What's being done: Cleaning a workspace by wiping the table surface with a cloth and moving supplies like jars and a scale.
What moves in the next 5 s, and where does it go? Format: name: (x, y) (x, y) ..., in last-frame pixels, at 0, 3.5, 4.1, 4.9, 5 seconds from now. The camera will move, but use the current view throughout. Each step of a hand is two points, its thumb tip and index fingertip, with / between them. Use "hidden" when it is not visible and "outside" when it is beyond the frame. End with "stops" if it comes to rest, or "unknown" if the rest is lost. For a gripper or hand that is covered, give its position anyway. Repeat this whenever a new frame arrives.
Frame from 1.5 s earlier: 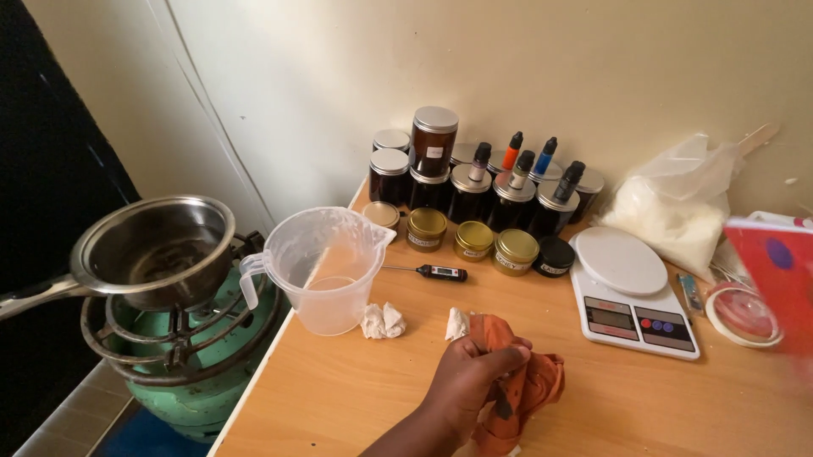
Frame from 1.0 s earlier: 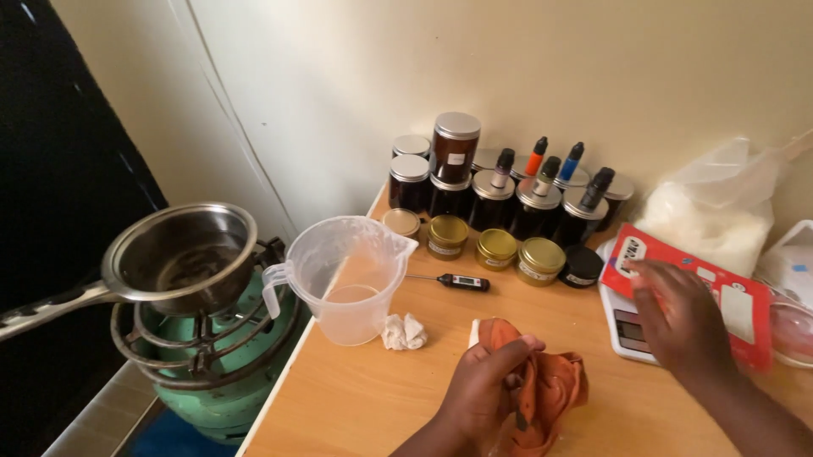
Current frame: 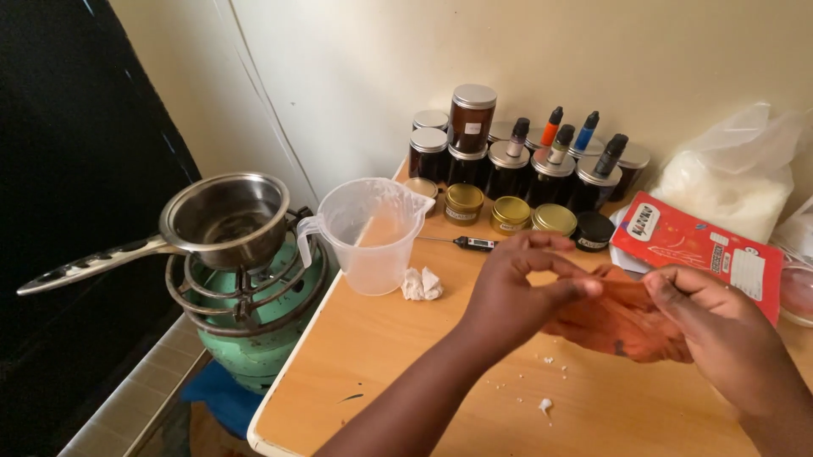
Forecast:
orange cloth: (616, 317) (603, 276) (701, 367) (611, 257) (614, 241)
left hand: (596, 287)/(590, 276) (668, 209)/(667, 195) (688, 249)/(666, 264) (612, 179)/(605, 218) (613, 167)/(604, 179)

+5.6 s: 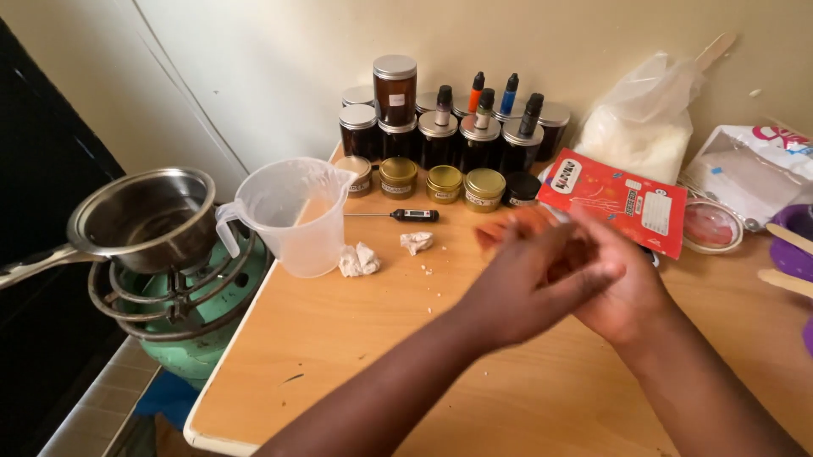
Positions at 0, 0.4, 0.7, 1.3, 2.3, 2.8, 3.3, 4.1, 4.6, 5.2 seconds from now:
orange cloth: (527, 241) (769, 318) (720, 295) (696, 283) (621, 360) (773, 414) (725, 390) (645, 349) (766, 417) (592, 298)
clear plastic measuring jug: (295, 217) (295, 217) (295, 217) (295, 217) (295, 217) (295, 217) (295, 217) (295, 217) (295, 217) (331, 207)
left hand: (593, 253)/(576, 235) (455, 231)/(463, 231) (461, 248)/(464, 256) (460, 248)/(464, 256) (450, 250)/(451, 260) (450, 249)/(452, 252) (456, 252)/(455, 252) (456, 253)/(457, 261) (421, 221)/(426, 239) (262, 204)/(255, 234)
right hand: (575, 209)/(520, 211) (762, 335)/(742, 291) (736, 322)/(733, 313) (716, 304)/(669, 270) (641, 378)/(609, 365) outside/(784, 390) unknown

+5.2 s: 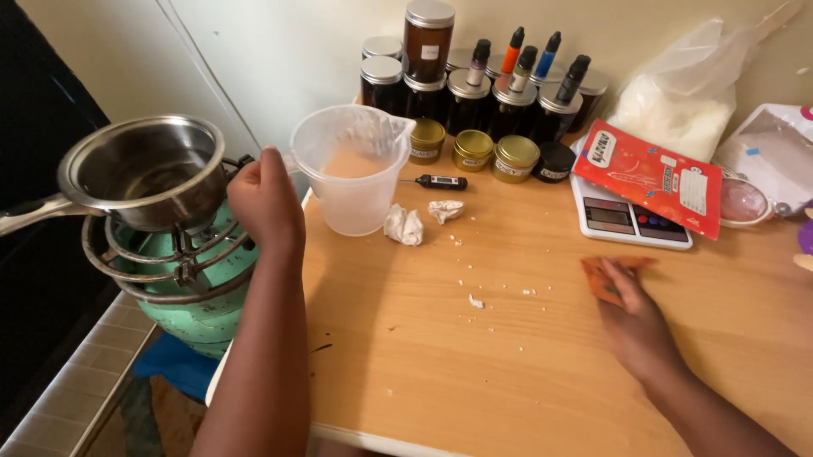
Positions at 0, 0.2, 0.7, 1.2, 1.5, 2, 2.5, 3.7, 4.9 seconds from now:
orange cloth: (612, 277) (560, 259) (619, 292) (675, 323) (559, 234) (521, 221) (544, 219) (504, 241) (479, 220)
clear plastic measuring jug: (349, 169) (324, 161) (323, 159) (324, 160) (329, 165) (332, 171) (313, 163) (311, 163) (306, 164)
left hand: (274, 161)/(266, 194) (245, 163)/(248, 196) (236, 168)/(230, 204) (237, 166)/(240, 209) (250, 165)/(258, 207) (255, 169)/(268, 211) (232, 171)/(241, 211) (233, 173)/(250, 212) (234, 171)/(254, 212)
right hand: (598, 294)/(599, 261) (564, 285)/(548, 261) unknown

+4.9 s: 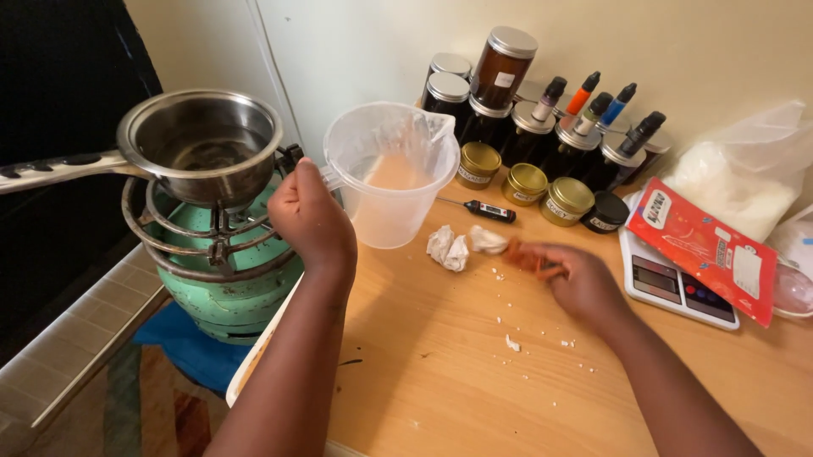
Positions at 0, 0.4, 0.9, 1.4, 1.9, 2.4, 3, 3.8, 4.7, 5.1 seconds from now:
orange cloth: (530, 259) (607, 309) (549, 334) (729, 398) (566, 331) (434, 213) (496, 285) (415, 272) (540, 380) (430, 278)
clear plastic measuring jug: (387, 174) (396, 177) (395, 177) (399, 174) (381, 168) (371, 149) (364, 145) (343, 139) (381, 160) (389, 166)
left hand: (311, 166)/(324, 212) (316, 170)/(317, 213) (318, 170)/(314, 208) (320, 169)/(314, 209) (300, 168)/(298, 211) (297, 162)/(314, 207) (290, 160)/(312, 206) (261, 159)/(279, 204) (302, 164)/(309, 214) (307, 165)/(320, 213)
right hand: (548, 280)/(521, 249) (632, 319)/(612, 290) (564, 330)/(544, 302) (743, 411)/(743, 385) (571, 334)/(557, 296) (455, 220)/(433, 199) (525, 273)/(491, 276) (432, 274)/(405, 276) (570, 345)/(521, 374) (446, 278)/(427, 292)

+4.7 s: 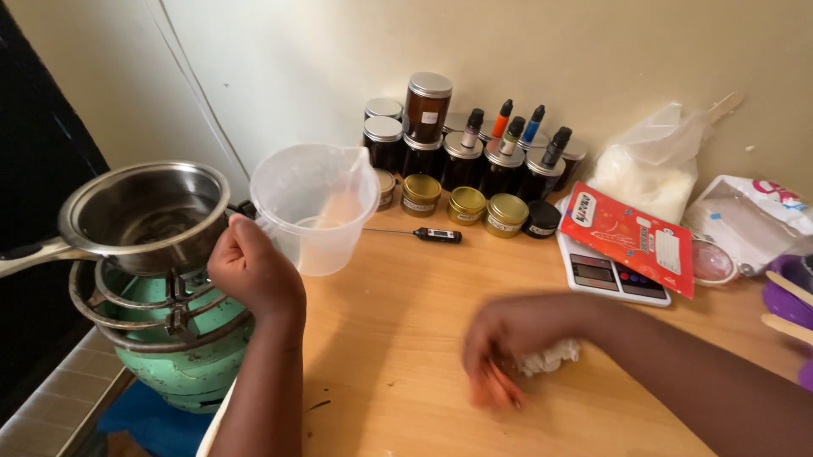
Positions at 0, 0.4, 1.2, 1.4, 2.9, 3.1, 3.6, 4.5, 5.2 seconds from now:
orange cloth: (495, 383) (383, 306) (371, 321) (392, 381) (504, 283) (412, 275) (457, 338) (361, 387) (496, 361)
clear plastic measuring jug: (314, 207) (323, 211) (334, 214) (335, 211) (334, 221) (310, 208) (318, 210) (319, 212) (378, 242)
left hand: (239, 223)/(251, 267) (244, 223)/(262, 265) (253, 222)/(264, 266) (248, 224)/(258, 269) (254, 223)/(265, 262) (226, 226)/(243, 260) (236, 225)/(247, 267) (233, 219)/(238, 250) (303, 221)/(291, 258)
right hand: (517, 345)/(478, 382) (397, 304)/(381, 321) (374, 338)/(354, 336) (367, 455)/(360, 456) (498, 269)/(481, 267) (412, 268)/(399, 270) (450, 339)/(444, 336) (384, 432)/(369, 453) (507, 355)/(485, 372)

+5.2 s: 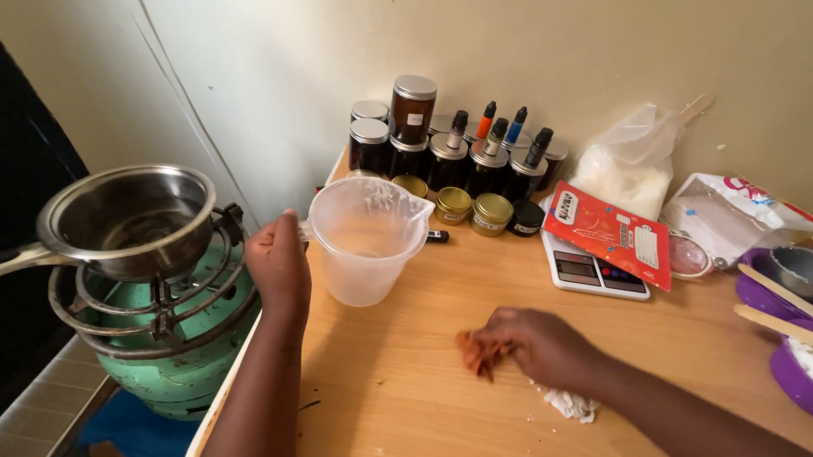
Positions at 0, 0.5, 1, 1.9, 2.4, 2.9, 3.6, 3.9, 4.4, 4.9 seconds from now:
orange cloth: (483, 352) (551, 386) (510, 307) (519, 311) (470, 287) (456, 265) stops
larger crumpled white tissue: (572, 404) (572, 404) (572, 404) (572, 404) (572, 404) (607, 316) (625, 299) (585, 309) (583, 305) (541, 352)
smaller crumpled white tissue: (582, 320) (582, 320) (582, 320) (582, 320) (582, 320) (594, 290) (568, 267) (548, 263) (535, 270) (527, 278)
left hand: (291, 219)/(279, 255) (296, 218)/(284, 257) (272, 209)/(304, 232) (507, 286)/(482, 261) (467, 325)/(460, 302) (466, 312)/(465, 282) (512, 316)/(509, 299) (501, 302)/(492, 283) (493, 293)/(489, 278) (490, 295)/(487, 276)
right hand: (494, 347)/(473, 364) (559, 442)/(579, 425) (524, 308)/(504, 301) (511, 304)/(501, 271) (583, 302)/(576, 296) (602, 326)/(584, 300) (596, 319)/(597, 303) (581, 335)/(562, 321) (578, 320)/(557, 303) (551, 350)/(514, 353)

